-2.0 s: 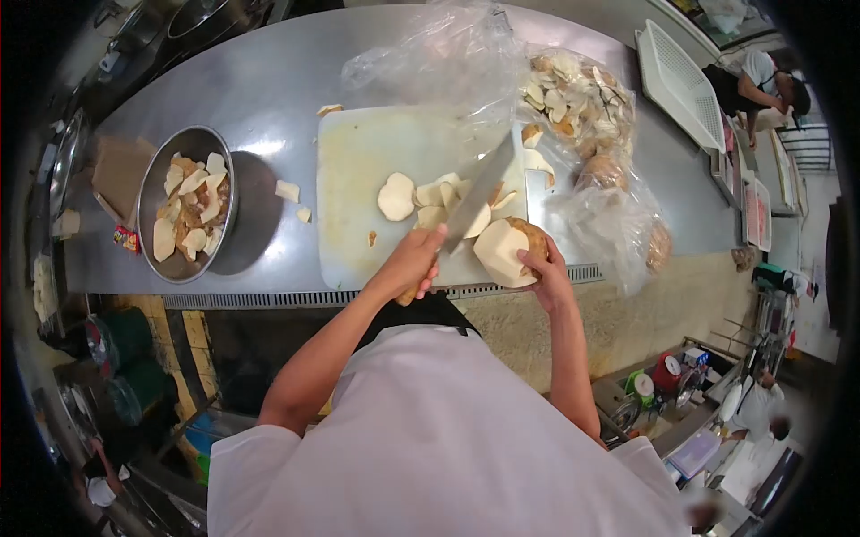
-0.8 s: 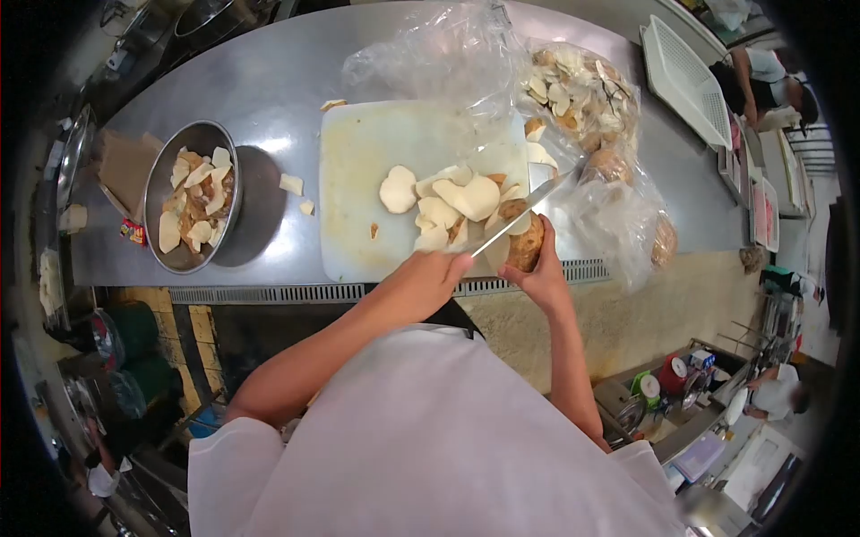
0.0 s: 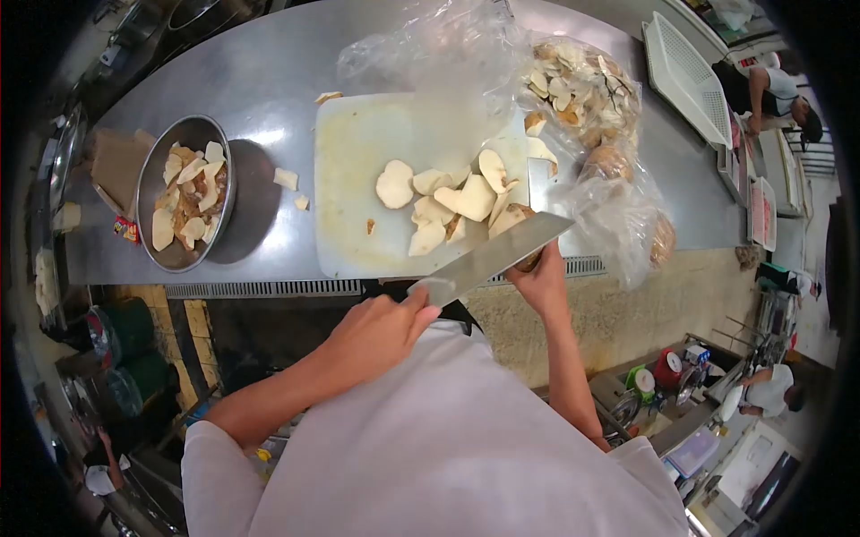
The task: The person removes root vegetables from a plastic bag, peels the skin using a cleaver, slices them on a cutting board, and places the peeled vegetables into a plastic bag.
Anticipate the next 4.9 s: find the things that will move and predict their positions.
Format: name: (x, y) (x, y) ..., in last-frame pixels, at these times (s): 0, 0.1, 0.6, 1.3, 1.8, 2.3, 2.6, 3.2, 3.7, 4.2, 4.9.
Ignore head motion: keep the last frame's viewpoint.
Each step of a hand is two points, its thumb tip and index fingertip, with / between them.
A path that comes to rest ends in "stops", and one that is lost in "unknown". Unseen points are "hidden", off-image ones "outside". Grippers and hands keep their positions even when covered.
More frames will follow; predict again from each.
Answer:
cleaver with wooden handle: (494, 255) (514, 233) (502, 206) (520, 207) (515, 201) (507, 246) (532, 204) (511, 244) (510, 233) (509, 209) (473, 205)
round root vegetable, mostly white: (516, 236) (518, 243) (519, 246) (516, 246) (521, 247) (513, 235) (514, 242) (513, 245) (513, 252) (515, 254) (514, 207)
left hand: (435, 307)/(416, 305) (466, 277)/(450, 277) (466, 229)/(447, 269) (495, 239)/(480, 253) (481, 225)/(466, 258) (441, 297)/(423, 298) (488, 244)/(468, 260) (456, 287)/(435, 298) (466, 265)/(436, 287) (473, 235)/(457, 267) (434, 244)/(416, 281)
right hand: (502, 266)/(535, 221) (503, 265)/(537, 219) (503, 274)/(540, 224) (504, 274)/(536, 233) (509, 275)/(536, 231) (515, 263)/(535, 219) (516, 266)/(540, 225) (525, 272)/(542, 232) (525, 276)/(543, 241) (516, 273)/(541, 239) (502, 219)/(536, 186)

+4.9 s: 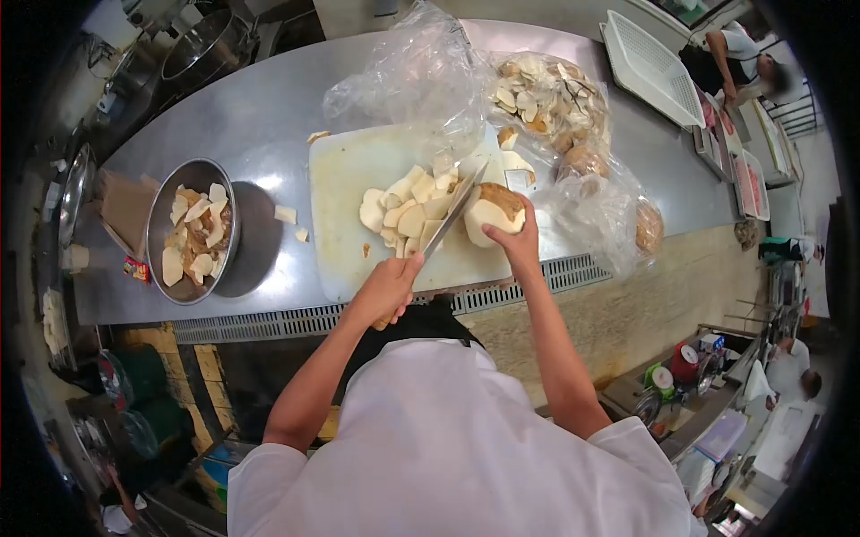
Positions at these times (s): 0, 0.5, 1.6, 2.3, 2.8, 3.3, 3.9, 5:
cleaver with wooden handle: (453, 215) (490, 256) (485, 231) (500, 220) (484, 218) (503, 250) (493, 216) (473, 220)
round root vegetable, mostly white: (494, 215) (489, 244) (494, 244) (489, 247) (496, 253) (497, 262) (499, 258) (507, 271)
left hand: (422, 254)/(410, 291) (428, 311)/(425, 292) (448, 273)/(448, 279) (465, 268)/(455, 266) (450, 250)/(440, 284) (457, 292)/(446, 292) (458, 248)/(449, 281) (444, 254)/(431, 286)
right hand: (484, 226)/(512, 193) (490, 260)/(508, 233) (501, 260)/(517, 227) (495, 271)/(510, 235) (503, 286)/(517, 240) (494, 287)/(511, 245) (507, 285)/(518, 238) (519, 274)/(531, 262)

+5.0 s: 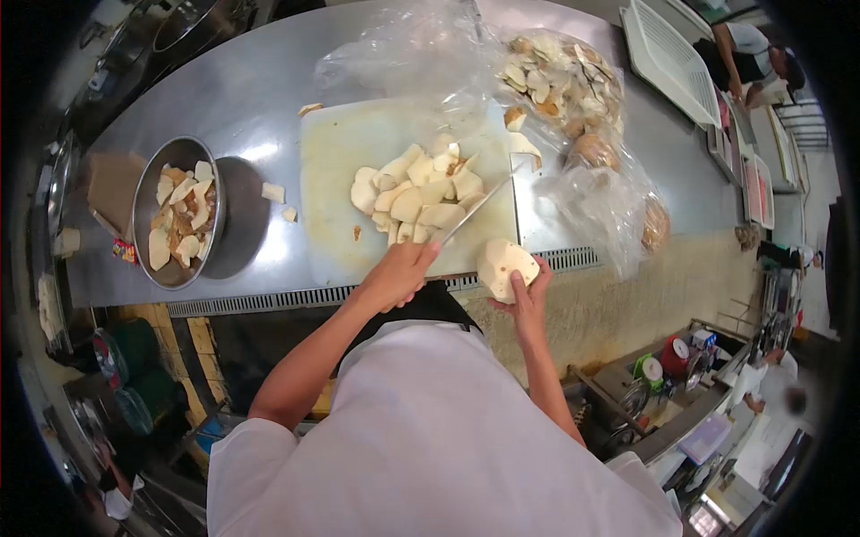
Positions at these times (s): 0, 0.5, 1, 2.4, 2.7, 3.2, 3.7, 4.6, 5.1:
cleaver with wooden handle: (473, 209) (479, 219) (401, 186) (301, 217) (347, 227) (231, 266) (122, 261) (308, 182) (418, 212)
round root vegetable, mostly white: (508, 271) (506, 274) (509, 231) (532, 145) stops
pile of vegetable peel slices: (417, 191) (417, 191) (362, 177) (370, 181) (375, 173) (240, 213) (177, 205) stops
left hand: (440, 245)/(424, 277) (436, 251)/(424, 283) (369, 240)/(371, 274) (318, 281)/(320, 288) (357, 270)/(357, 274) (262, 338)/(263, 345) (169, 306)/(175, 312) (304, 280)/(306, 276) (351, 291)/(354, 269)
right hand: (519, 269)/(532, 255) (515, 281)/(530, 254) (528, 228)/(532, 213) (360, 214)/(376, 159) (345, 211)/(363, 165) (210, 289)/(205, 230) (173, 203)/(167, 149) (461, 138)/(478, 111) (595, 229)/(594, 217)

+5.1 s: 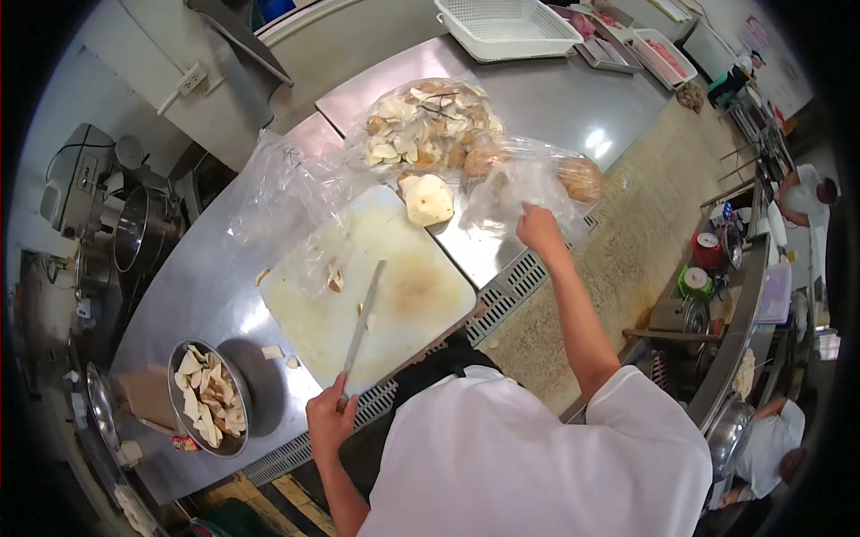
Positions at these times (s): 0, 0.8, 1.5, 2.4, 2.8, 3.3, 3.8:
cleaver with wooden handle: (365, 315) (376, 312) (374, 314) (370, 310) (341, 265) (318, 291) (349, 262)
round brown root vegetable: (486, 161) (486, 161) (494, 176) (493, 221) (499, 227) (487, 213) (486, 225)
thin translucent plastic bag: (524, 195) (527, 171) (517, 170) (514, 201) (522, 206) (505, 189) (509, 205)
large clear plastic bag: (289, 201) (289, 201) (289, 201) (289, 201) (280, 205) (262, 209) (257, 212)
left hand: (351, 397)/(344, 381) (371, 387)/(357, 357) (366, 385)/(352, 354) (373, 387)/(356, 360) (344, 336)/(343, 326) (330, 353)/(324, 342) (356, 315)/(346, 290)
right hand: (525, 226)/(520, 215) (503, 168)/(513, 170) (480, 165)/(494, 157) (471, 225)/(492, 217) (491, 224)/(506, 203) (469, 212)/(496, 199) (474, 225)/(489, 220)

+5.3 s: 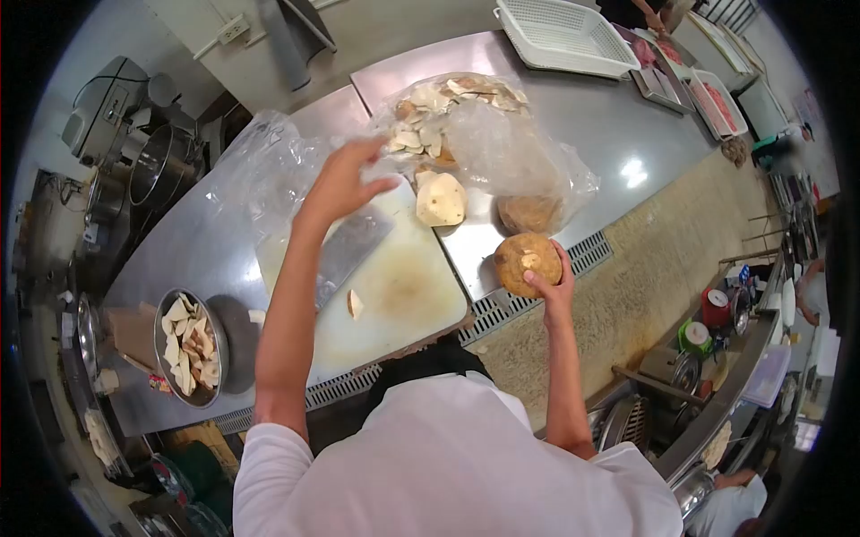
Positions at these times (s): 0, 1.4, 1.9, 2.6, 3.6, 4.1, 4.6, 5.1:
cleaver with wooden handle: (347, 252) (327, 323) (333, 299) (325, 354) (318, 351) (329, 328) (314, 336) (323, 337)
round brown root vegetable: (527, 264) (377, 308) (379, 310) (384, 309) (391, 308) (390, 311) (398, 308) (393, 314)
thin translucent plastic bag: (517, 158) (478, 174) stops
left hand: (394, 188)/(386, 142) (336, 373)/(338, 373) (339, 345)/(347, 354) (325, 405)/(327, 408) (324, 396)/(328, 403) (340, 363)/(348, 382) (319, 381)/(325, 394) (330, 363)/(337, 381)
right hand: (527, 272)/(551, 240) (371, 343)/(382, 281) (381, 341)/(391, 273) (385, 339)/(395, 281) (396, 338)/(398, 282) (396, 341)/(398, 285) (405, 330)/(403, 280) (406, 334)/(398, 290)

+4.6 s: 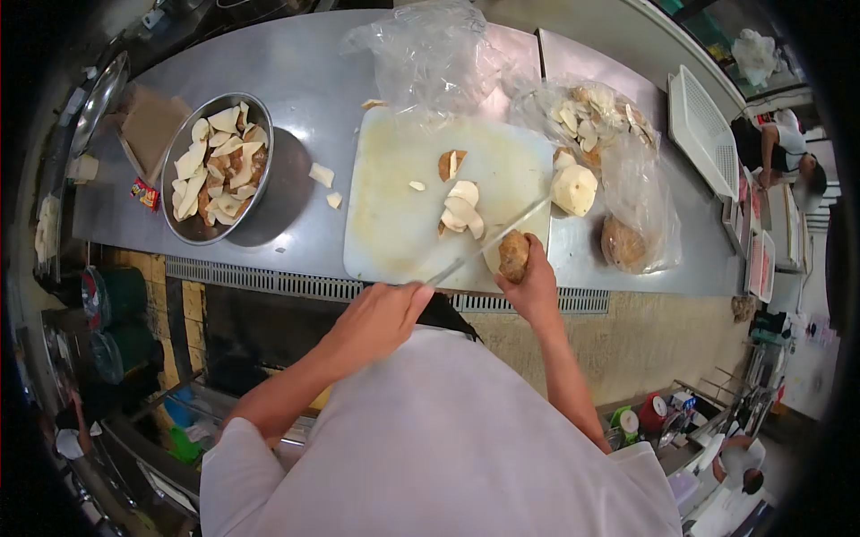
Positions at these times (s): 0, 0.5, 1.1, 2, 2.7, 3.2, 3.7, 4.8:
cleaver with wooden handle: (488, 243) (474, 247) (508, 208) (514, 233) (470, 209) (474, 260) (484, 252) (423, 170)
left hand: (428, 290)/(412, 305) (438, 274)/(420, 295) (473, 244)/(460, 279) (469, 283)/(466, 275) (430, 244)/(420, 277) (416, 313)/(407, 323) (424, 301)/(412, 314) (344, 217)/(336, 279)
right hand: (499, 279)/(528, 234) (500, 283)/(524, 241) (508, 291)/(524, 247) (538, 260)/(535, 254) (537, 243)/(537, 240) (530, 227)/(521, 224) (531, 228)/(524, 222) (546, 250)/(529, 241)

